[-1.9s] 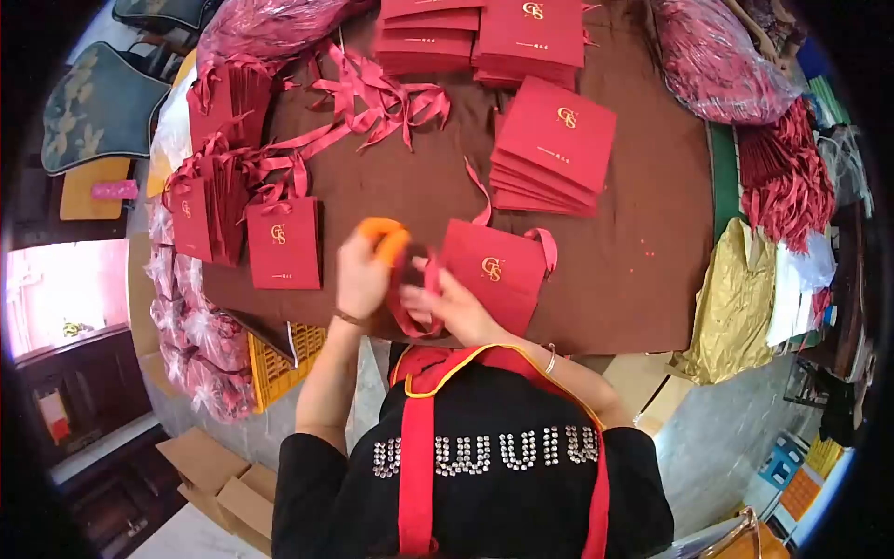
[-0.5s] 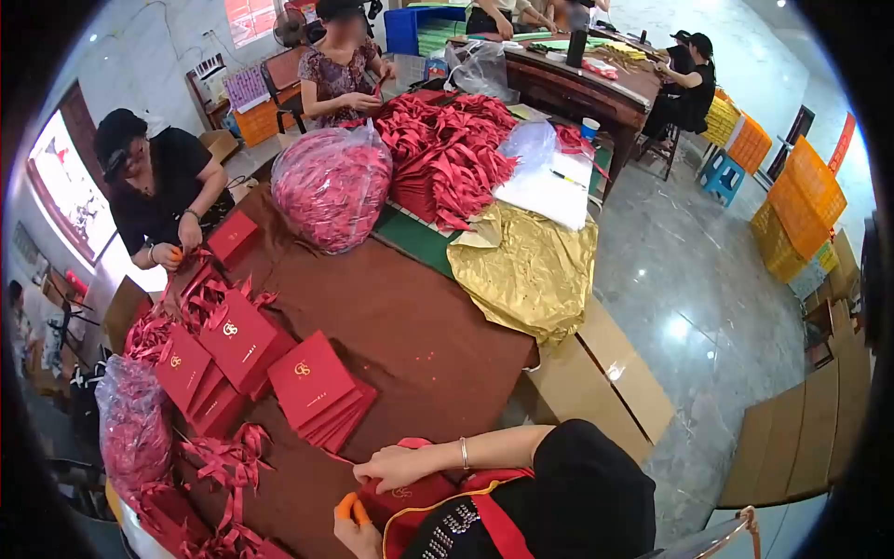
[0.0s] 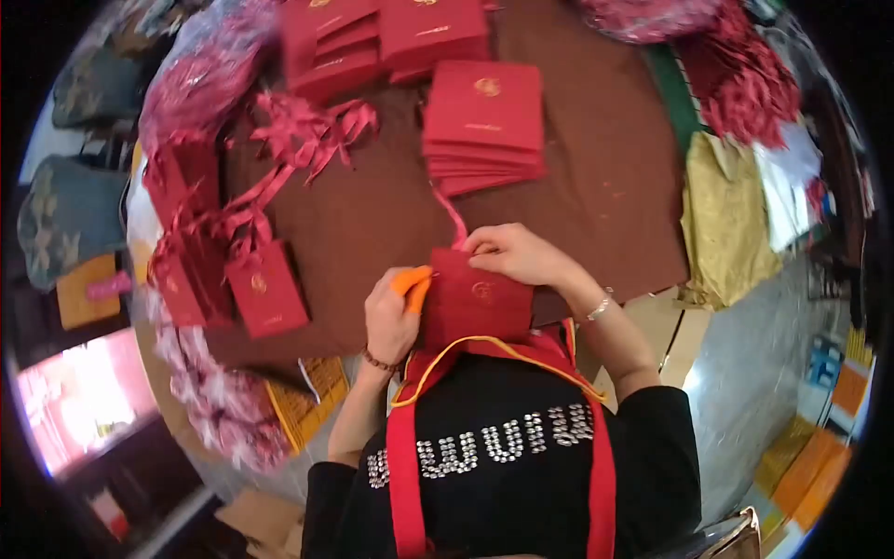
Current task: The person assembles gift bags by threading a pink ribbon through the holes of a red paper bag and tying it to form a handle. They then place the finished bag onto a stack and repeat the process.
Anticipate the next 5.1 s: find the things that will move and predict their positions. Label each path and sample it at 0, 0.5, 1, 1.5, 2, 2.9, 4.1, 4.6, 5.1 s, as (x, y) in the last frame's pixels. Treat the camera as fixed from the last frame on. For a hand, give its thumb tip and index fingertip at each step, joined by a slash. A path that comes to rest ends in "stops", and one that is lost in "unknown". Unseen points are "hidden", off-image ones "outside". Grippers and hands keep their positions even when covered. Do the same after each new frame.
red paper gift bag: (478, 298) (445, 325) (447, 327) (464, 340) (464, 343) (424, 349) (410, 343) (406, 341) (423, 324)
pink ribbon: (450, 212) (404, 251) (405, 253) (413, 263) (420, 272) hidden (395, 352) (407, 329) (401, 341)
left hand: (395, 314)/(394, 304) (402, 308)/(398, 301) (408, 306)/(408, 297) (418, 306)/(414, 291) (396, 309)/(399, 302) (382, 328)/(394, 324) (402, 317)/(414, 308) (389, 267)/(395, 265) (389, 384)/(379, 379)
right hand: (439, 294)/(432, 283) (437, 290)/(427, 286) (433, 297)/(421, 285) (429, 305)/(419, 295) (418, 336)/(417, 320) (399, 349)/(398, 333) (410, 332)/(414, 317) (409, 330)/(406, 318) (478, 279)/(472, 266)

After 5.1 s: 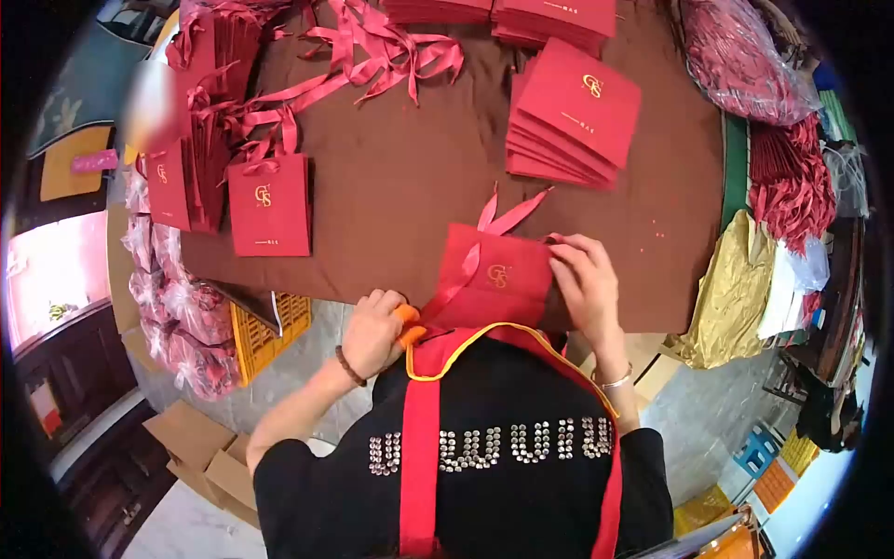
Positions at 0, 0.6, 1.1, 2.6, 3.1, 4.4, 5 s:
red paper gift bag: (493, 279) (496, 283) (484, 289) (516, 288) (525, 291) (518, 300) (531, 298)
pink ribbon: (454, 284) (442, 280) (366, 235) (510, 237) (522, 242) (513, 240) (524, 234)
left hand: (420, 323)/(411, 314) (418, 311)/(423, 269) (323, 251)/(358, 183) (508, 304)/(516, 288) (516, 312)/(524, 300) (507, 286)/(519, 271) (508, 283)/(513, 271)
right hand: (570, 263)/(572, 248) (536, 275)/(548, 247) (534, 270)/(544, 242) (532, 280)/(550, 255) (533, 290)/(551, 266) (526, 283)/(529, 263) (537, 285)/(544, 264)

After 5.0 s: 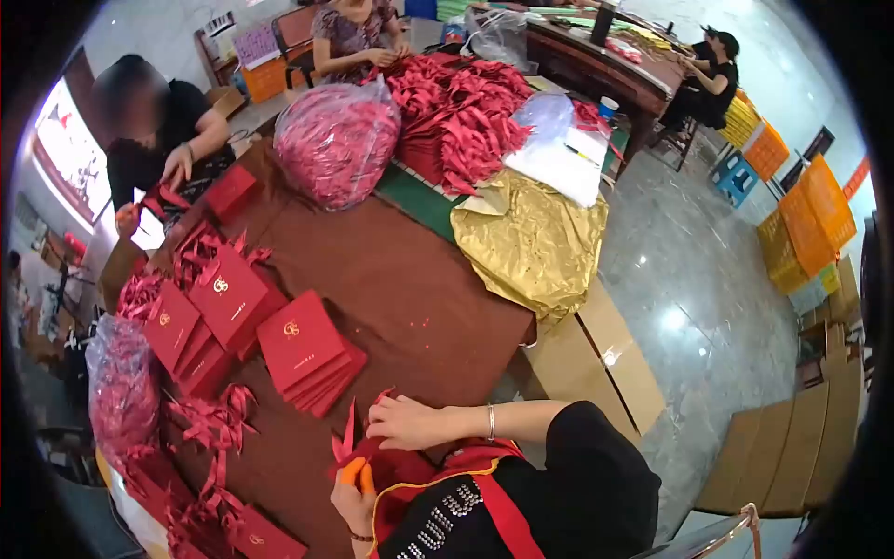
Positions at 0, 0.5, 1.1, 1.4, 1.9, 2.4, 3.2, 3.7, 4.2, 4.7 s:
red paper gift bag: (393, 464) (380, 467) (384, 470) (389, 469) (394, 465) (418, 467) (400, 472) (388, 479) (388, 479) (381, 484)
pink ribbon: (342, 450) (342, 444) (337, 448) (338, 449) (346, 495) (357, 455) (355, 439) (356, 478) stops
left hand: (369, 475)/(362, 468) (360, 476)/(355, 471) (363, 466)/(358, 463) (367, 464)/(362, 462) (373, 458)/(369, 457) (376, 454)/(374, 459) (377, 464)/(362, 454) (358, 454)/(363, 452) (363, 455)/(369, 450) (362, 456)/(368, 458)
right hand: (385, 456)/(374, 445) (384, 452)/(376, 441) (380, 440)/(380, 440) (379, 436)/(383, 441) (380, 439)/(382, 442) (382, 441)/(385, 444) (384, 459)/(376, 451) (375, 470)/(375, 452) stops

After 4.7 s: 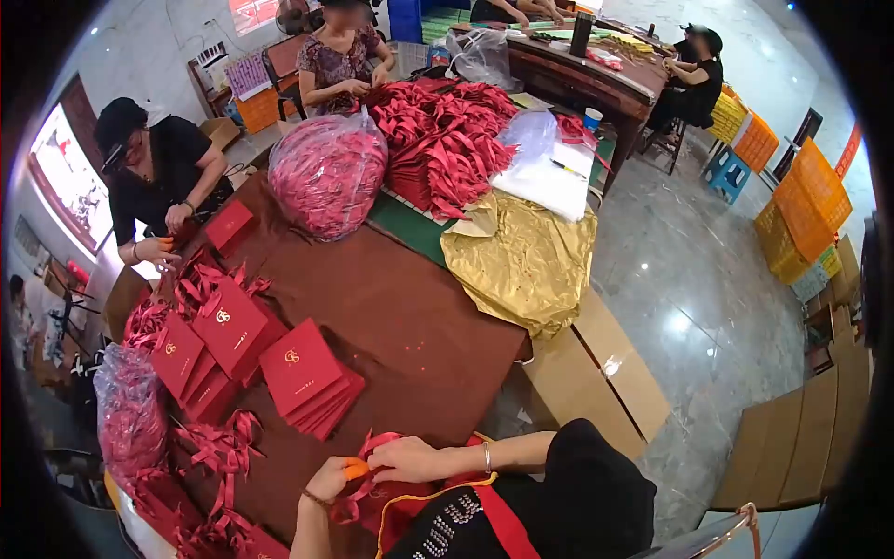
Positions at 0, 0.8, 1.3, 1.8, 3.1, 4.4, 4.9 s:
red paper gift bag: (381, 495) (380, 494) (372, 494) (363, 504) (335, 480) (252, 546) (252, 546)
pink ribbon: (356, 495) (363, 490) (361, 494) (357, 503) (347, 438) hidden hidden
red paper gift bag: (300, 365) (300, 365) (300, 365) (300, 365) (300, 365) (282, 410) (294, 351)
left hand: (363, 468)/(369, 471) (365, 467)/(369, 470) (335, 458)/(341, 460) (345, 457)/(347, 456) (321, 508)/(312, 486) (277, 409)/(265, 406) (290, 394)/(274, 391)
right hand: (378, 482)/(376, 470) (380, 481)/(378, 470) (374, 481)/(371, 472) (376, 482)/(369, 472) (354, 456)/(345, 436) (338, 363)/(340, 346) (328, 368)/(337, 332)

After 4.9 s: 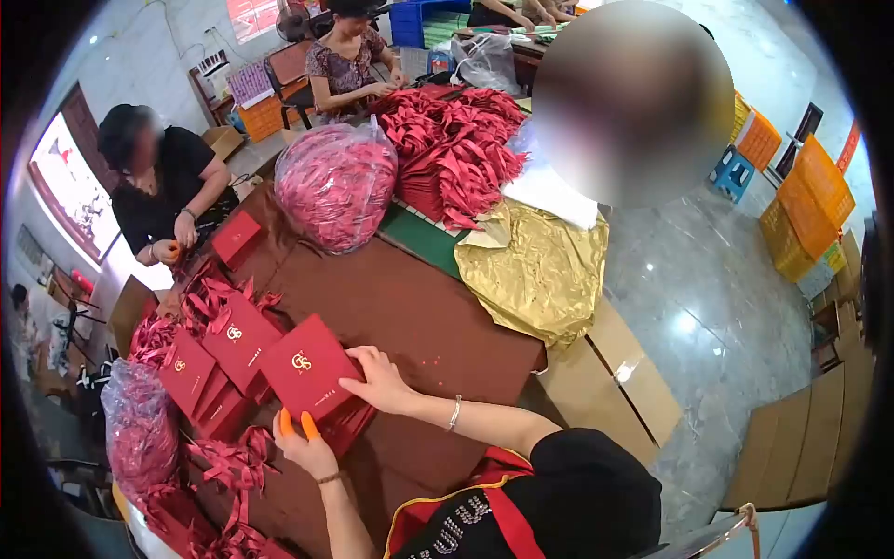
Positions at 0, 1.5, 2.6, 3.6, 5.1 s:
red paper gift bag: (310, 369) (402, 499) (383, 501) (384, 496) (392, 495)
pink ribbon: hidden hidden (272, 466) (307, 546) (335, 546)
left hand: (307, 411)/(290, 408) (380, 491)/(362, 477) (280, 459)/(275, 456) (298, 490)/(294, 492) (378, 484)/(374, 478)
right hand: (345, 386)/(353, 349) (402, 485)/(401, 476) (395, 471)/(391, 460) (394, 460)/(389, 454) (391, 472)/(386, 462)

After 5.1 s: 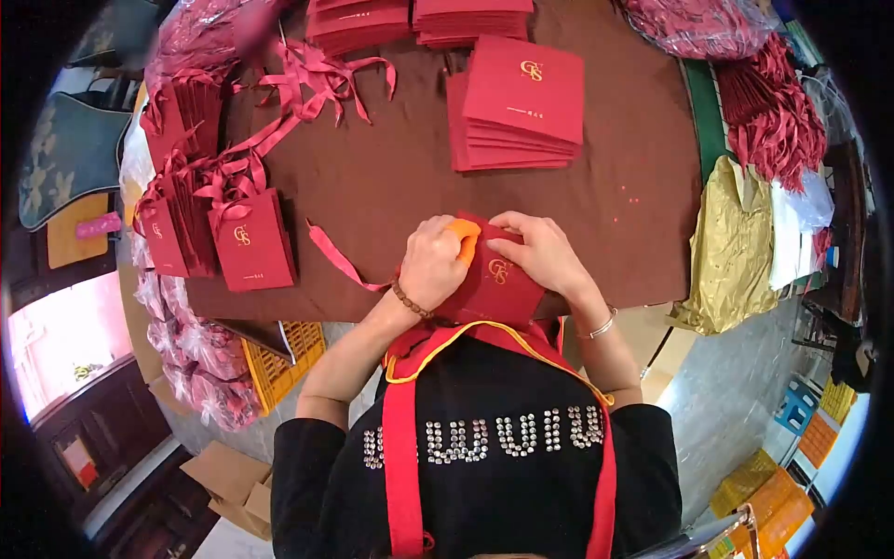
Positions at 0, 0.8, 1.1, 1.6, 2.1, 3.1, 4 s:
red paper gift bag: (493, 279) (496, 303) (497, 305) (473, 310) (473, 296) (481, 269) (467, 277)
pink ribbon: (342, 261) (344, 266) (334, 263) (381, 277) (380, 264) (414, 246) (372, 252)
left hand: (466, 239)/(471, 229) (463, 242)/(464, 222) (456, 257)/(469, 236) (452, 239)/(459, 251) (448, 260)/(444, 261) (368, 265)/(369, 242) (289, 274)/(295, 249)
right hand: (495, 241)/(497, 225) (488, 260)/(489, 240) (480, 269)/(487, 247) (464, 278)/(473, 259) (453, 285)/(461, 273) (514, 243)/(519, 222) (507, 266)/(519, 235)

